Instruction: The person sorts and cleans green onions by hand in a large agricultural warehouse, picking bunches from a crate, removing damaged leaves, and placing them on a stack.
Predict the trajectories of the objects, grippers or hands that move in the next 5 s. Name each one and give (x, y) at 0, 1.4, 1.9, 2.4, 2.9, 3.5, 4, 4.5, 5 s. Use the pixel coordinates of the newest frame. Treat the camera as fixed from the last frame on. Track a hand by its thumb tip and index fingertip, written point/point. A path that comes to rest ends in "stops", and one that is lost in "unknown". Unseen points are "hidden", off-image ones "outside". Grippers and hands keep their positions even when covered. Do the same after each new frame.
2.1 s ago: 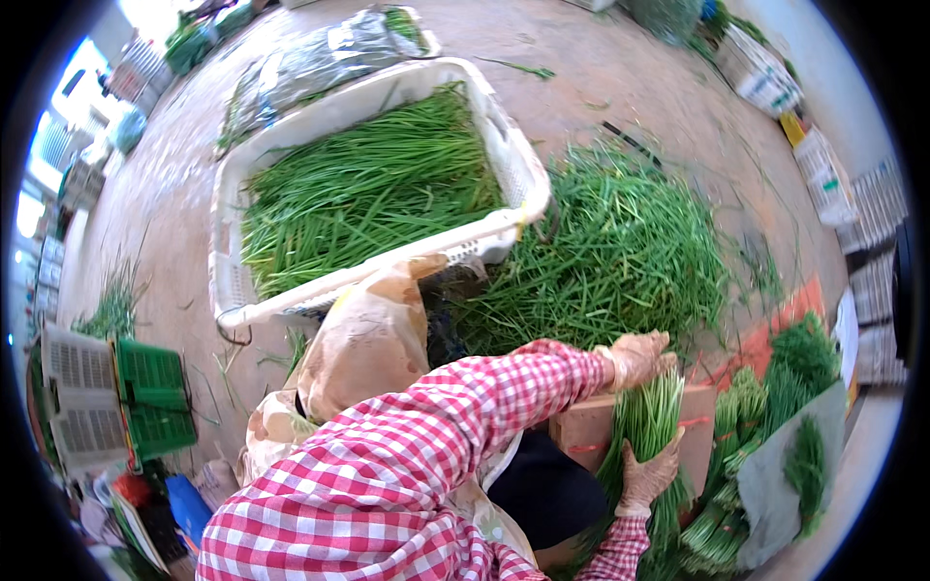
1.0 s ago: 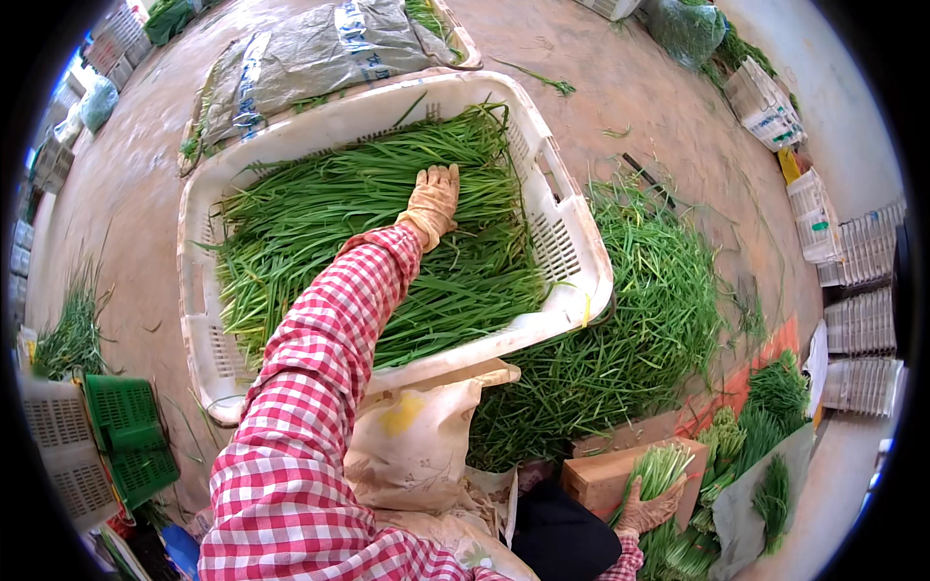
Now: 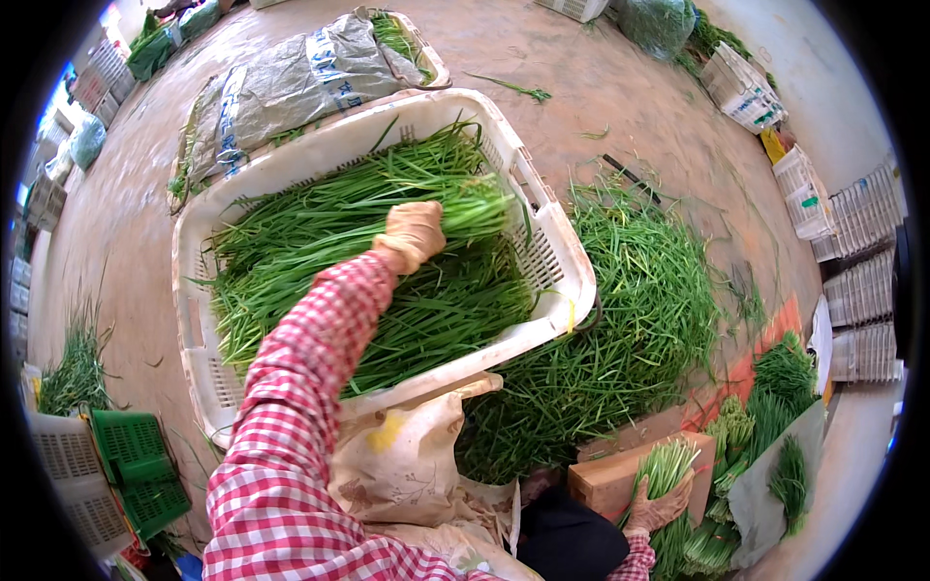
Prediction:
bunch of long leafy green onions: (385, 232) (380, 266) (371, 285) (382, 314) (390, 320) (397, 323) (406, 337) (491, 372) (713, 480)
left hand: (432, 235)/(430, 222) (420, 309)/(418, 260) (464, 303)/(462, 274) (462, 263)/(469, 248) (447, 232)/(454, 217) (469, 252)/(471, 252) (499, 277)/(515, 252) (413, 312)/(429, 311) (330, 298)/(330, 281)
right hand: (648, 479)/(693, 474) (495, 251)/(507, 251) (471, 268)/(477, 249) (478, 268)/(485, 248) (496, 271)/(494, 261) (489, 282)/(492, 274) (497, 306)/(502, 295) (662, 363)/(682, 339) (819, 397)/(831, 383)

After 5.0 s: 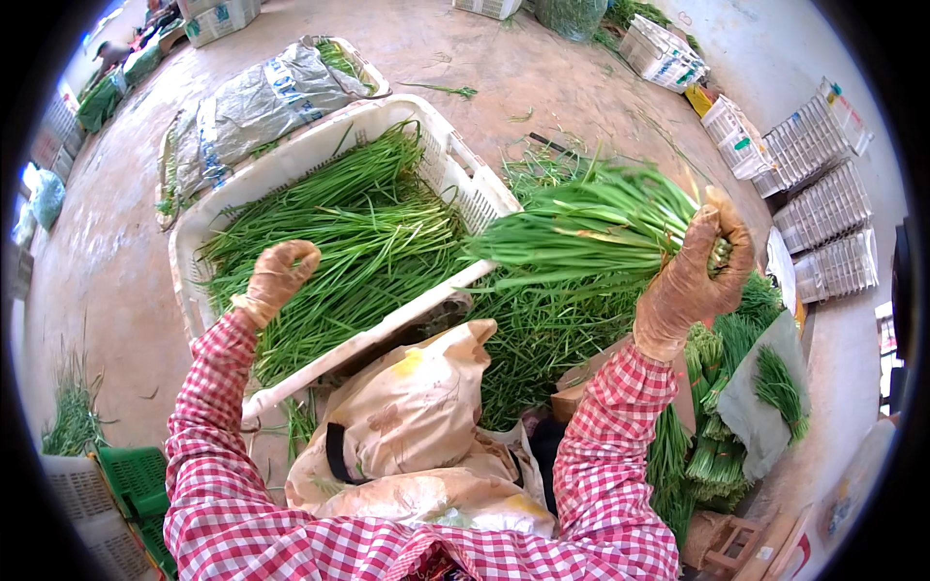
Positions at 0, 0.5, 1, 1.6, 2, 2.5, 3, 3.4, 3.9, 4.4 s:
bunch of long leafy green onions: (596, 232) (437, 502) (439, 465) (461, 317) (558, 285) (601, 312) (588, 343) (561, 368) (445, 380) (380, 461)
left hand: (321, 263)/(319, 252) (394, 515)/(465, 416) (419, 496)/(440, 463) (448, 312)/(493, 297) (521, 384)/(589, 362) (531, 472)/(542, 470) (550, 407)/(601, 418) (549, 385)/(597, 391) (408, 476)/(432, 429) (365, 550)/(370, 506)
right hand: (701, 214)/(709, 204) (571, 387)/(548, 364) (583, 319)/(562, 320) (482, 423)/(524, 353) (636, 289)/(651, 253) (674, 298)/(677, 296) (676, 331)/(674, 324) (531, 498)/(570, 453) (560, 444)/(460, 421) (531, 322)/(504, 326)

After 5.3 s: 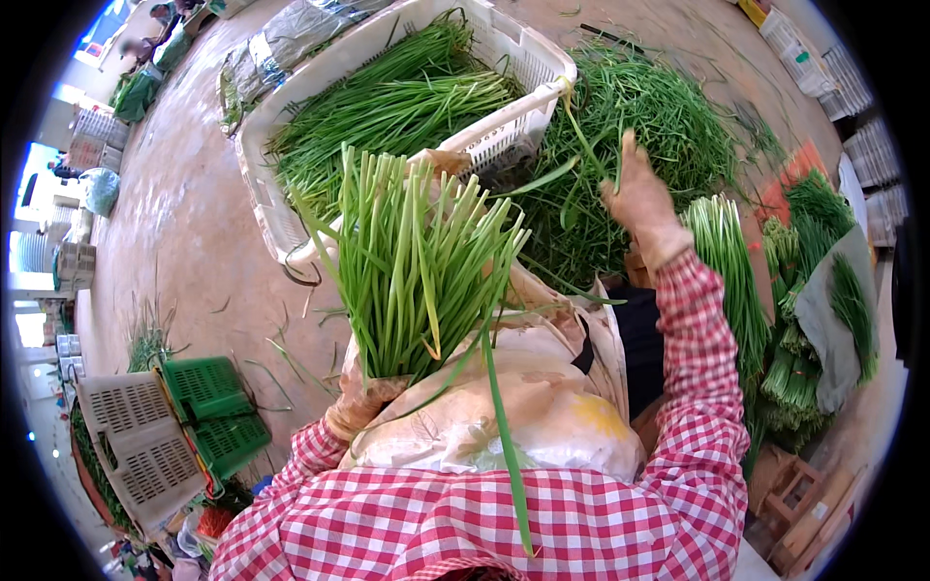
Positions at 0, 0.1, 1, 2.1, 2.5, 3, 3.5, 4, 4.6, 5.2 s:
bunch of long leafy green onions: (414, 283) (410, 283) (419, 288) (440, 294) (438, 286) (448, 293) (464, 291) (468, 293) (463, 284) (465, 294)
left hand: (418, 378)/(412, 336) (417, 377)/(410, 337) (415, 373)/(414, 341) (415, 374)/(421, 351) (412, 381)/(420, 361) (406, 383)/(417, 367) (411, 375)/(419, 350) (421, 360)/(424, 324) (420, 353)/(416, 319) (420, 359)/(430, 326)
right hand: (603, 159)/(619, 130) (581, 186)/(604, 145) (637, 143)/(646, 117) (733, 39)/(675, 13) (653, 126)/(665, 128) (528, 297)/(527, 265) (558, 186)/(552, 161) (508, 256)/(492, 240) (619, 110)/(629, 93) (481, 228)/(483, 212)

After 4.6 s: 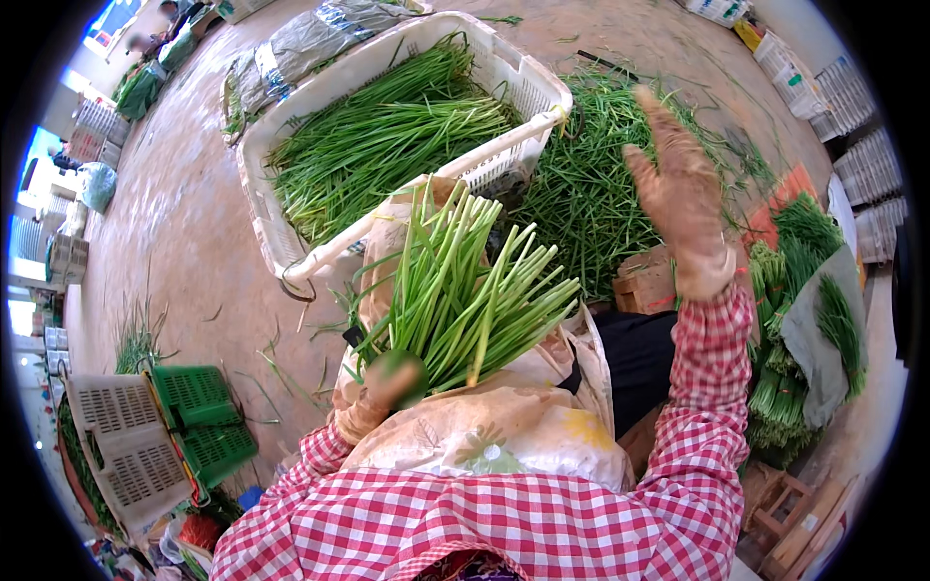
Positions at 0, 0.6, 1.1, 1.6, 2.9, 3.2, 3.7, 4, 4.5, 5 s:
bunch of long leafy green onions: (458, 305) (462, 315) (454, 312) (455, 309) (473, 312) (471, 321) (492, 340) (493, 340) (499, 343) (512, 345)
left hand: (414, 371)/(410, 337) (416, 377)/(426, 345) (420, 388)/(428, 344) (408, 386)/(418, 346) (429, 382)/(448, 347) (440, 387)/(460, 351) (442, 399)/(460, 357) (445, 403)/(461, 356) (439, 401)/(453, 354) (437, 413)/(457, 360)
right hand: (620, 144)/(629, 128) (483, 252)/(484, 237) (617, 192)/(613, 181) (611, 219)/(604, 199) (615, 164)/(609, 144) (514, 259)/(524, 249) (551, 298)/(566, 263) (509, 280)/(520, 287) (671, 140)/(658, 154) (552, 288)/(549, 294)

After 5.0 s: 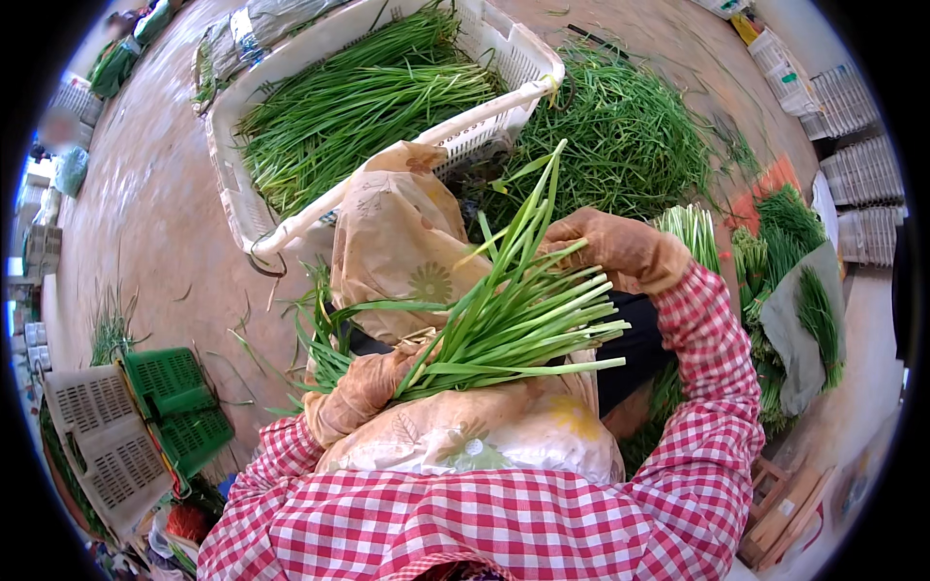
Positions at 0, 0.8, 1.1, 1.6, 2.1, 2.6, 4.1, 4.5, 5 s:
bunch of long leafy green onions: (491, 322) (493, 318) (493, 326) (496, 323) (480, 323) (495, 329) (483, 322) (472, 310) (392, 282)
small handful of damaged onion leaves: hidden hidden hidden hidden (578, 126) (556, 231) (554, 226) (495, 216) (755, 132)
left hand: (414, 396)/(434, 339) (421, 400)/(432, 344) (422, 406)/(433, 348) (418, 401)/(438, 339) (424, 411)/(438, 341) (425, 404)/(446, 343) (419, 402)/(429, 334) (402, 386)/(423, 320) (314, 313)/(375, 294)
right hand: (536, 263)/(532, 269) (692, 102)/(681, 79) (568, 98)/(474, 106) (626, 106)/(582, 128) (667, 55)/(637, 51) (516, 200)/(512, 235) (529, 250)/(485, 217) (503, 179)/(478, 199) (824, 121)/(789, 102)

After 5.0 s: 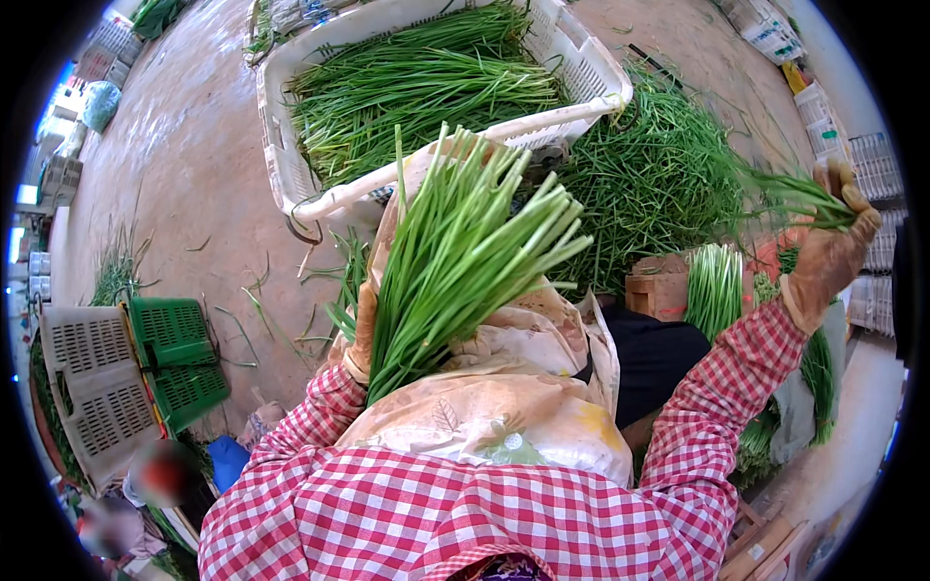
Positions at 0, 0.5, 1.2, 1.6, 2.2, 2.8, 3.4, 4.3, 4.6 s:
bunch of long leafy green onions: (443, 269) (426, 257) (457, 272) (460, 279) (474, 286) (471, 274) (475, 290) (439, 259) (430, 260)
small handful of damaged onion leaves: (806, 200) (608, 337) (591, 228) (565, 229) (606, 249) (614, 245) (604, 212) (571, 295) (519, 304)
left hand: (357, 286)/(422, 277) (337, 290)/(405, 264) (371, 327)/(423, 292) (388, 324)/(430, 297) (396, 332)/(437, 299) (388, 330)/(430, 297) (382, 287)/(459, 281) (351, 291)/(428, 272) (348, 292)/(424, 271)
right hand: (866, 207)/(841, 182) (585, 254)/(554, 256) (556, 219)/(549, 181) (535, 229)/(531, 209) (584, 248)/(579, 232) (582, 243)/(590, 213) (597, 208)/(595, 199) (519, 290)/(543, 286) (500, 301)/(504, 261)

